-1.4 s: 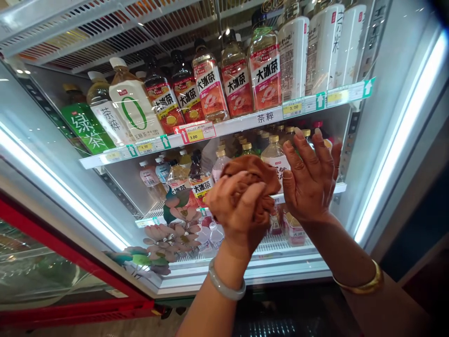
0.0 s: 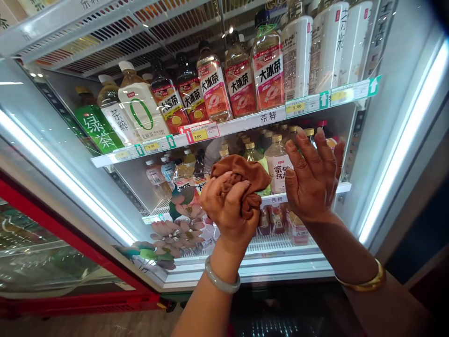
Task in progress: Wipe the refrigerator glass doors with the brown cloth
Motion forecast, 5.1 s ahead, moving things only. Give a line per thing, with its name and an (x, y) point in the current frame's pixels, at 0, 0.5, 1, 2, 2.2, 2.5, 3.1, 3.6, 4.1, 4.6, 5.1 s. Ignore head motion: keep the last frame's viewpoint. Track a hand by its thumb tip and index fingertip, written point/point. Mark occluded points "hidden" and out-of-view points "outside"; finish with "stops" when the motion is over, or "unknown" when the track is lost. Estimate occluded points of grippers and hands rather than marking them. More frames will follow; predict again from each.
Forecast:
brown cloth: (243, 181) (225, 176) (234, 176) (253, 195) (234, 188) (189, 186) (187, 195) (168, 195) (187, 193) (222, 205) (221, 207)
left hand: (249, 193)/(250, 185) (236, 190)/(233, 180) (242, 193)/(240, 181) (259, 207)/(261, 202) (239, 201)/(239, 193) (201, 196)/(193, 187) (197, 204)/(190, 194) (177, 201)/(166, 191) (194, 204)/(186, 194) (228, 216)/(228, 207) (228, 218)/(228, 209)
right hand: (285, 171)/(289, 143) (286, 172)/(289, 144) (286, 173)/(288, 146) (285, 173)/(288, 145) (283, 174)/(283, 145) (243, 190)/(237, 166) (239, 193)/(232, 171) stops

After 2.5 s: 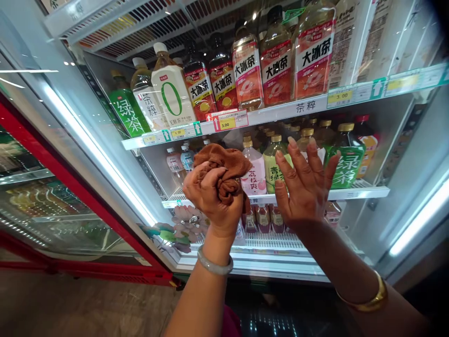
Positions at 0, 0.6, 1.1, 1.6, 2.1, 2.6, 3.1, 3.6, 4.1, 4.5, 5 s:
brown cloth: (223, 170) (220, 180) (202, 178) (222, 177) (252, 194) (252, 196) (239, 191) (211, 184) (227, 191) (243, 202) (205, 190)
left hand: (234, 183)/(228, 172) (229, 190)/(224, 179) (209, 185)/(201, 173) (227, 189)/(222, 178) (258, 205)/(261, 196) (258, 208)/(261, 199) (246, 204)/(247, 195) (217, 193)/(209, 182) (231, 204)/(228, 193) (246, 214)/(245, 205) (213, 200)/(203, 189)
right hand: (278, 180)/(279, 152) (272, 183)/(271, 159) (273, 184)/(273, 160) (273, 185)/(272, 160) (274, 184)/(272, 159) (273, 183)/(272, 160) (273, 184)/(272, 159) (273, 183)/(272, 160) (273, 183)/(271, 160) (272, 184)/(271, 160) (255, 189)/(247, 168)

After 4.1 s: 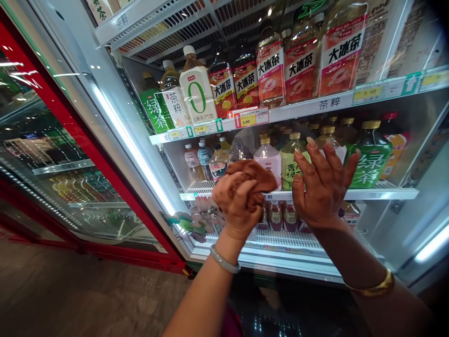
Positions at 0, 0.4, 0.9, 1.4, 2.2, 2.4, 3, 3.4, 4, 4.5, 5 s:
brown cloth: (250, 182) (264, 193) (229, 181) (220, 182) (232, 187) (247, 196) (242, 198) (234, 195) (226, 191) (227, 185) (243, 185)
left hand: (252, 194)/(252, 183) (266, 204)/(267, 195) (236, 190)/(229, 179) (226, 191)/(220, 180) (238, 199)/(233, 188) (253, 205)/(250, 194) (246, 207)/(244, 199) (239, 205)/(232, 196) (232, 201)/(225, 189) (234, 194)/(227, 183) (247, 196)/(245, 186)
right hand: (295, 176)/(296, 153) (294, 176)/(296, 153) (278, 181)/(272, 160) (262, 187)/(259, 167) (261, 188)/(256, 168) (260, 187)/(256, 167) (260, 187)/(256, 168) (260, 187)/(256, 168) (261, 186)/(257, 166) stops

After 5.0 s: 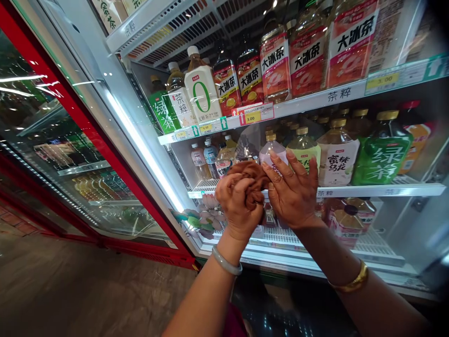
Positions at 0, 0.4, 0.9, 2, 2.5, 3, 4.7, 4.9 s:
brown cloth: (248, 182) (270, 183) (281, 165) (347, 150) (400, 160) (448, 179) outside outside
left hand: (252, 192)/(250, 182) (278, 192)/(275, 182) (289, 179)/(289, 165) (349, 165)/(361, 147) (395, 176)/(420, 159) outside outside/(426, 107) outside
right hand: (270, 183)/(263, 164) (290, 185)/(280, 165) (357, 161)/(355, 133) outside outside outside unknown

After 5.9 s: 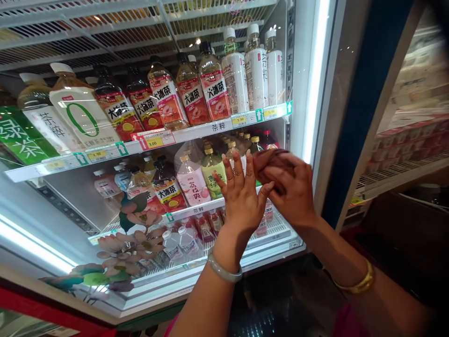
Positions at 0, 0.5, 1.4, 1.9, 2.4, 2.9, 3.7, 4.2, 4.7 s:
brown cloth: (272, 167) (296, 158) (259, 186) (237, 198) (239, 176) (231, 173) (188, 199) (181, 196) (183, 197)
left hand: (270, 183)/(249, 154) (271, 185)/(249, 154) (246, 200)/(229, 174) (234, 217)/(216, 190) (210, 228)/(194, 198) (186, 232)/(166, 202) (156, 238)/(131, 211) (155, 226)/(126, 209) (153, 226)/(124, 210)
right hand: (270, 178)/(270, 164) (290, 172)/(296, 157) (263, 197)/(258, 189) (237, 209)/(234, 201) (240, 190)/(238, 178) (232, 187)/(230, 174) (190, 214)/(184, 203) (184, 208)/(177, 193) (188, 210)/(180, 196)

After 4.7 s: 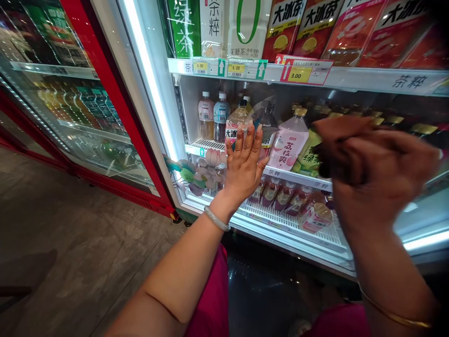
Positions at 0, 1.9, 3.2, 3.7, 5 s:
brown cloth: (345, 145) (397, 134) (380, 137) (363, 139) (371, 136)
right hand: (331, 162)/(345, 142) (376, 156)/(402, 129) (362, 154)/(381, 133) (344, 155)/(363, 136) (353, 153)/(371, 136)

